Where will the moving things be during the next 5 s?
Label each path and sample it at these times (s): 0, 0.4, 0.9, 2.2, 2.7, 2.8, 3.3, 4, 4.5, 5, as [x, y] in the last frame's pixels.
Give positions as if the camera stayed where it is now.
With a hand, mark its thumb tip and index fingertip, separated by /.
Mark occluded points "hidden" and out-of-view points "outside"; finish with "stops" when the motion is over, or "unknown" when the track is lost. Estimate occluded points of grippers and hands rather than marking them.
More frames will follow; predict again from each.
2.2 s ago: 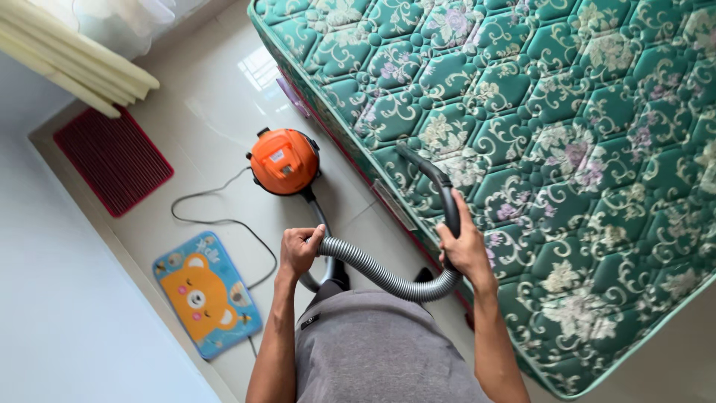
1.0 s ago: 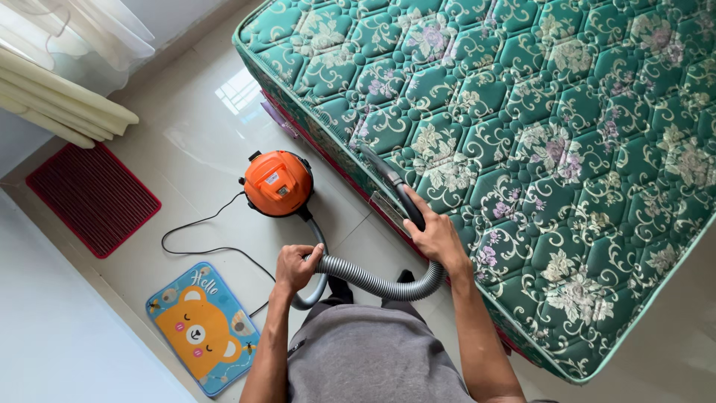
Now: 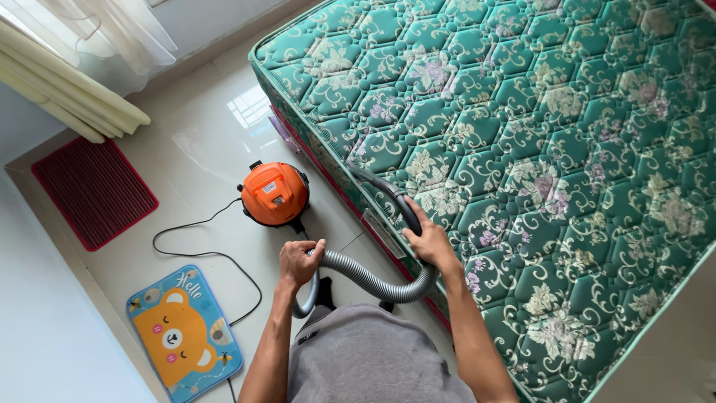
grey vacuum hose with black nozzle: [409, 216] [403, 208] [432, 211] [435, 212] [452, 208] [455, 215] [428, 199] [412, 190] [406, 193] [482, 221]
left hand: [323, 242]/[321, 251] [340, 248]/[336, 252] [338, 248]/[334, 255] [340, 248]/[338, 255] [330, 240]/[327, 250] [325, 237]/[323, 248] [322, 241]/[319, 251] [326, 248]/[324, 257] [329, 251]/[327, 259] [355, 258]/[350, 268]
right hand: [406, 232]/[409, 197] [402, 223]/[402, 188] [424, 227]/[428, 192] [426, 224]/[430, 189] [440, 218]/[462, 192] [445, 229]/[465, 200] [417, 213]/[435, 182] [410, 207]/[412, 172] [406, 210]/[411, 176] [470, 252]/[493, 211]

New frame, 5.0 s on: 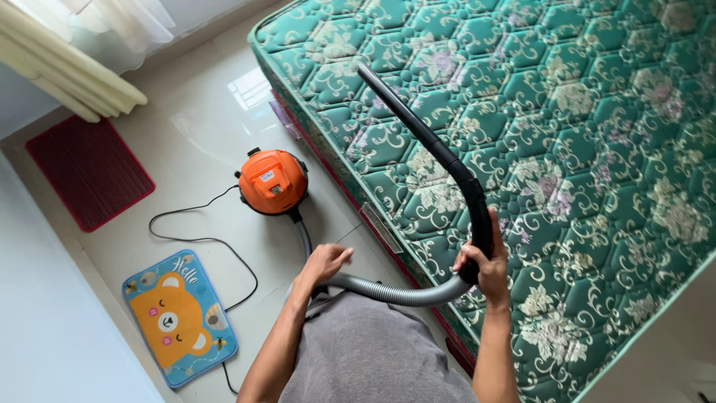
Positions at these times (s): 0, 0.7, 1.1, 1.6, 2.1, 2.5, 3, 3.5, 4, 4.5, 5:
grey vacuum hose with black nozzle: [479, 217] [383, 226] [385, 220] [385, 220] [385, 222] [397, 217] [444, 211] [443, 194] [494, 188] [431, 228] [435, 198]
left hand: [350, 251]/[344, 261] [338, 141]/[348, 154] [390, 154]/[388, 160] [394, 159]/[383, 168] [397, 160]/[387, 169] [389, 155]/[395, 161] [406, 264]/[412, 244] [393, 260]/[386, 248] [325, 227]/[319, 235] [300, 193]/[281, 207] [305, 214]/[281, 218]
right hand: [466, 248]/[490, 208] [385, 253]/[384, 240] [375, 236]/[380, 243] [376, 237]/[382, 242] [373, 240]/[380, 248] [382, 230]/[387, 237] [466, 183]/[469, 176] [430, 200]/[435, 189] [474, 189]/[477, 190] [418, 238]/[438, 230] [426, 207]/[452, 194]

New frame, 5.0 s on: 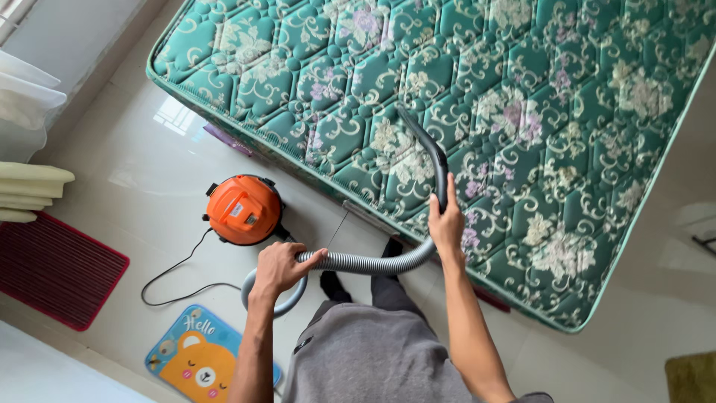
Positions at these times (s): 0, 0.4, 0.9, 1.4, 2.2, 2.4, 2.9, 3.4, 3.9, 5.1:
grey vacuum hose with black nozzle: [441, 186] [481, 166] [477, 135] [498, 158] [442, 117] [436, 162] [432, 83] [418, 135] [433, 125] [425, 106]
left hand: [326, 254]/[301, 265] [355, 211]/[339, 226] [379, 193]/[361, 209] [382, 191]/[370, 203] [321, 163]/[314, 177] [320, 171]/[315, 180] [315, 159]/[303, 175] [311, 173]/[305, 182] [316, 177]/[308, 187] [336, 201]/[329, 218]
right hand: [432, 195]/[452, 172] [471, 179]/[488, 152] [461, 151]/[482, 123] [489, 172]/[503, 140] [431, 127]/[451, 98] [426, 174]/[445, 145] [421, 96]/[443, 74] [409, 148]/[427, 117] [424, 140]/[440, 106] [417, 120]/[429, 87]

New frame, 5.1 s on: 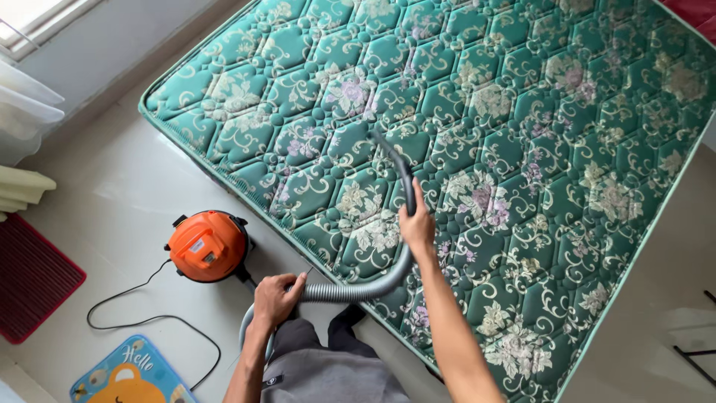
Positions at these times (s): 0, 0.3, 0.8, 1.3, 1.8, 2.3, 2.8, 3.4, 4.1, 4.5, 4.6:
grey vacuum hose with black nozzle: [409, 196] [392, 203] [367, 200] [346, 244] [340, 230] [332, 222] [330, 238] [332, 269] [323, 269] [308, 259] [310, 265]
left hand: [305, 275]/[296, 290] [283, 269]/[279, 280] [251, 276]/[249, 286] [220, 283]/[219, 294] [211, 283]/[211, 294] [211, 290]/[209, 301] [210, 295]/[209, 306] [205, 296]/[202, 312] [214, 304]/[215, 312] [221, 308]/[221, 315] [221, 307]/[221, 313]
right hand: [403, 205]/[418, 177] [389, 214]/[403, 184] [363, 210]/[378, 182] [339, 255]/[355, 222] [333, 243]/[354, 212] [325, 232]/[348, 206] [325, 253]/[340, 218] [322, 286]/[337, 244] [315, 289]/[323, 245] [303, 275]/[308, 236] [305, 282]/[306, 240]

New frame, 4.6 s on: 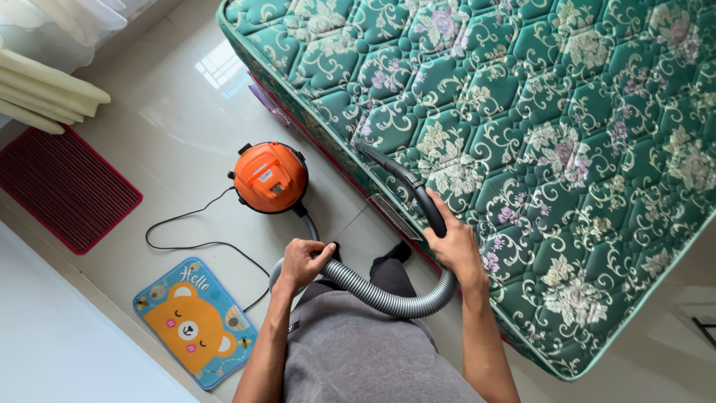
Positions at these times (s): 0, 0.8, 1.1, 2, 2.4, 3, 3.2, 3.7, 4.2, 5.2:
grey vacuum hose with black nozzle: [431, 212] [449, 237] [435, 228] [458, 234] [458, 223] [462, 208] [462, 220] [444, 188] [434, 199] [444, 174]
left hand: [333, 246]/[328, 252] [342, 236]/[329, 253] [366, 240]/[357, 258] [362, 245]/[367, 267] [342, 243]/[355, 265] [354, 229]/[353, 253] [336, 207]/[341, 236] [328, 185]/[323, 210] [303, 173]/[304, 201] [289, 183]/[293, 210]
right hand: [429, 228]/[433, 186] [442, 253]/[457, 214] [434, 244]/[443, 208] [448, 247]/[462, 213] [451, 237]/[464, 203] [450, 220]/[474, 192] [453, 238]/[474, 204] [428, 200]/[457, 179] [417, 208]/[450, 192] [434, 175]/[456, 163]

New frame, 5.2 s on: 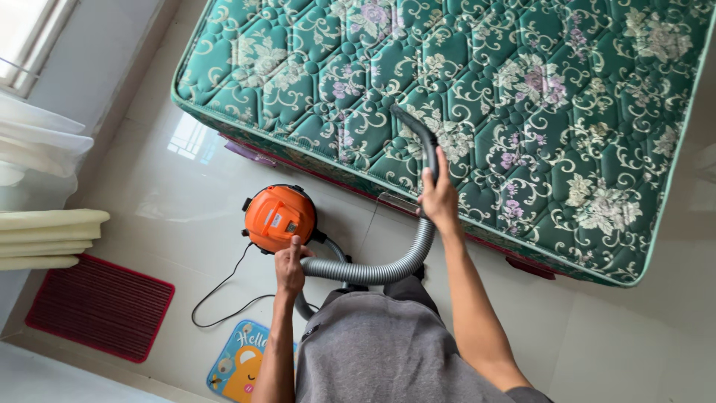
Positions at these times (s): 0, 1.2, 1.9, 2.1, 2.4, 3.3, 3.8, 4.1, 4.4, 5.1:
grey vacuum hose with black nozzle: [432, 163] [473, 205] [485, 131] [408, 144] [382, 134] [381, 130] [391, 146] [406, 152] [419, 152] [363, 167]
orange vacuum cleaner canister: [280, 218] [280, 218] [280, 218] [280, 218] [280, 218] [280, 218] [280, 218] [280, 218] [350, 197] [342, 191]
left hand: [296, 239]/[313, 258] [284, 224]/[296, 243] [409, 206]/[406, 207] [407, 145]/[414, 143] [377, 107]/[379, 113] [385, 113]/[383, 120] [398, 132]/[392, 135] [411, 140]/[402, 141] [425, 142]/[414, 141] [369, 174]/[351, 144]
right hand: [423, 169]/[438, 147] [462, 215]/[489, 208] [448, 206]/[459, 191] [404, 215]/[415, 189] [411, 218]/[418, 189] [537, 146]/[545, 136] [589, 171]/[595, 174] [624, 179]/[629, 178] [643, 182]/[653, 181] [498, 245]/[499, 223]

